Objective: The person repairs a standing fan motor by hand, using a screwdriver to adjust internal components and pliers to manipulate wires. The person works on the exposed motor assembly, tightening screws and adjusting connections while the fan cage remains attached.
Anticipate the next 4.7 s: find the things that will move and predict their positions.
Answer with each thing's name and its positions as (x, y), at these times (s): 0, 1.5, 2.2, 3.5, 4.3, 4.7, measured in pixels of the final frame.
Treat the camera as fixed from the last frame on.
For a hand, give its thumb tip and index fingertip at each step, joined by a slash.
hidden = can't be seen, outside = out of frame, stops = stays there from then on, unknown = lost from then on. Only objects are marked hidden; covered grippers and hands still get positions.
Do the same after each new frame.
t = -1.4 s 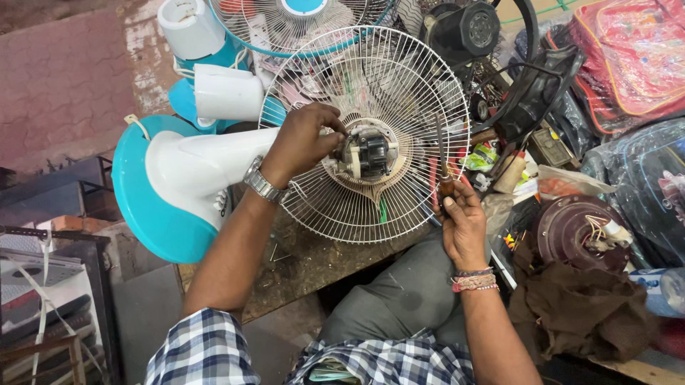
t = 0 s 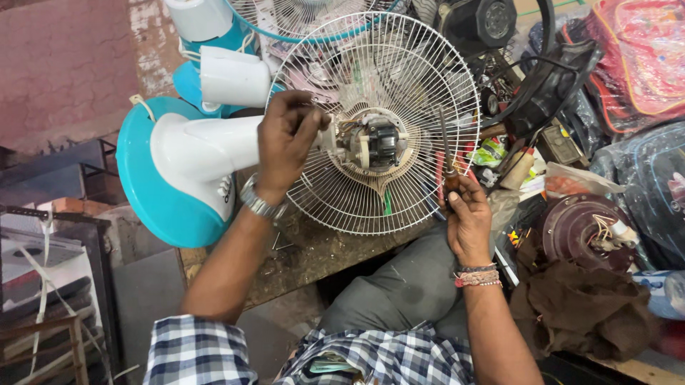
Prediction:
screwdriver with black and amber handle: (449, 169) (430, 195) (402, 184) (360, 205) (352, 202) (349, 200)
left hand: (317, 111)/(310, 95) (358, 170)/(342, 101) (359, 168)/(342, 108) (351, 170)/(342, 107) (354, 202)/(360, 177) (360, 190)/(360, 174)
right hand: (452, 195)/(459, 179) (443, 211)/(485, 186) (412, 200)/(431, 175) (325, 228)/(334, 224) (339, 251)/(327, 235) (352, 229)/(337, 206)

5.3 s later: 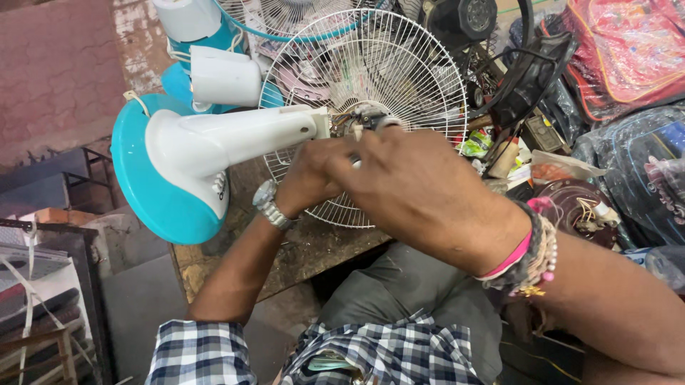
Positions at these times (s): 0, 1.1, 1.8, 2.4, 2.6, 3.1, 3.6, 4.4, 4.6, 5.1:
screwdriver with black and amber handle: (355, 164) hidden (341, 205) (384, 198) (401, 196) (455, 217) (444, 226) stops
left hand: (364, 182)/(359, 156) (357, 183)/(356, 167) (357, 186)/(362, 170) (371, 188)/(363, 170) (358, 208)/(344, 179) (354, 164)/(349, 155) (354, 172)/(349, 171) (357, 174)/(353, 171) stops
right hand: (358, 182)/(339, 157) (354, 206)/(351, 182) (352, 219)/(343, 174) (358, 228)/(362, 205) (413, 241)/(405, 218) (477, 224)/(481, 219) (464, 238)/(467, 234) stops

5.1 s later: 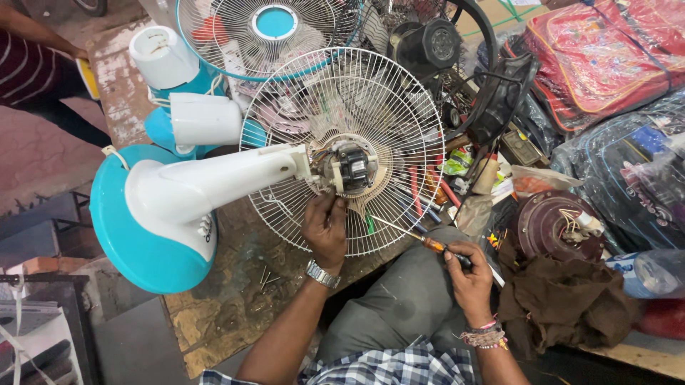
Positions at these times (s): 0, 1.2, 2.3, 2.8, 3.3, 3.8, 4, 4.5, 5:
left hand: (340, 201)/(336, 194) (337, 194)/(330, 193) (337, 196)/(332, 190) (341, 195)/(333, 192) (338, 195)/(332, 190) (336, 196)/(330, 191) (341, 199)/(333, 196) (281, 244)/(272, 239) (277, 254)/(269, 251)

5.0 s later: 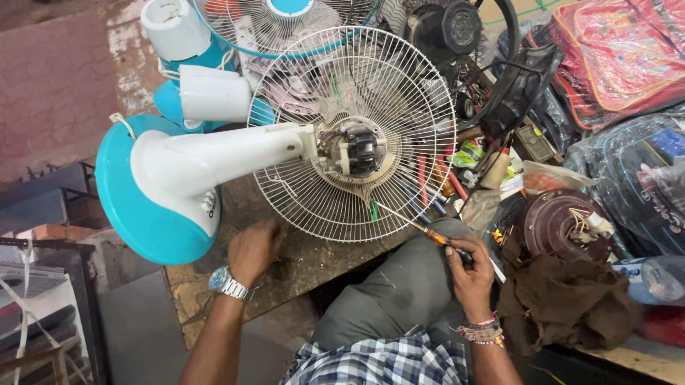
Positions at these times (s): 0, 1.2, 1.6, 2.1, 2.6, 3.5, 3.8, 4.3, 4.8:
screwdriver with black and amber handle: (432, 233) (403, 262) (319, 245) (236, 182) (251, 180) stops
left hand: (283, 236)/(274, 232) (355, 259)/(354, 250) (313, 270)/(315, 227) (203, 190)/(194, 171) (213, 182)/(212, 181) (211, 169)/(214, 182) (210, 169)/(216, 183) (211, 173)/(215, 180) (219, 174)/(221, 171)
right hand: (448, 249)/(453, 244) (404, 303)/(392, 274) (328, 240)/(317, 227) (315, 163)/(298, 159) (328, 163)/(310, 159) stops

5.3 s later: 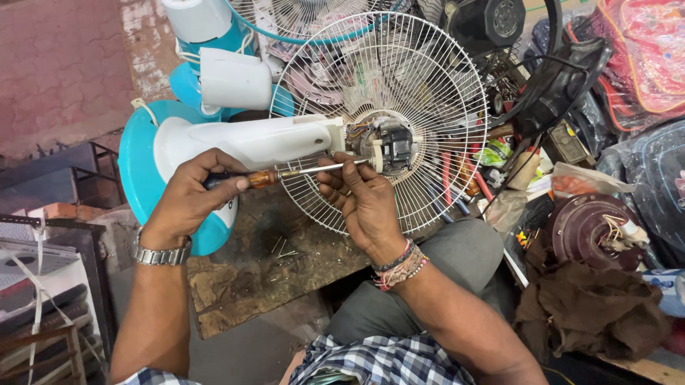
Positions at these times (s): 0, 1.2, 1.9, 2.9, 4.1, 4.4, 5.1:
screwdriver with black and amber handle: (275, 175) (284, 176) (288, 172) (289, 170) (289, 172) (291, 174) (299, 177)
white and turquoise fan with exposed motor: (314, 136) (317, 134) (325, 136) (333, 138) stops
right hand: (351, 164)/(335, 156) (360, 158)/(344, 154) (366, 160)/(349, 157) (362, 162)/(346, 157) (362, 165)/(346, 157) (365, 163)/(348, 156) (374, 164)/(356, 159)

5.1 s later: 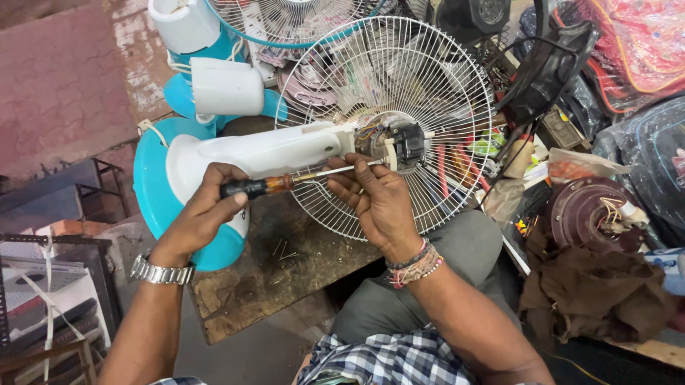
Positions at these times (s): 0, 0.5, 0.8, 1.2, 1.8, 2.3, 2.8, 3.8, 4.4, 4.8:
screwdriver with black and amber handle: (291, 181) (291, 180) (293, 189) (290, 181) (289, 180) (290, 177) (291, 178) (296, 204) (424, 264) (421, 268)
left hand: (243, 193)/(243, 183) (242, 197)/(241, 175) (254, 202)/(258, 189) (246, 206)/(242, 183) (234, 180)/(245, 178) (236, 188)/(237, 172) (234, 181)/(245, 180) (274, 173)/(268, 171) (345, 246)/(332, 229) (332, 252)/(321, 246)
right hand: (364, 163)/(347, 159) (364, 164)/(348, 159) (364, 163)/(347, 158) (364, 162)/(347, 158) (364, 163)/(346, 159) (369, 162)/(350, 159) (371, 159)/(351, 158) (363, 165)/(347, 164) (450, 203)/(438, 205) (426, 238)/(423, 228)

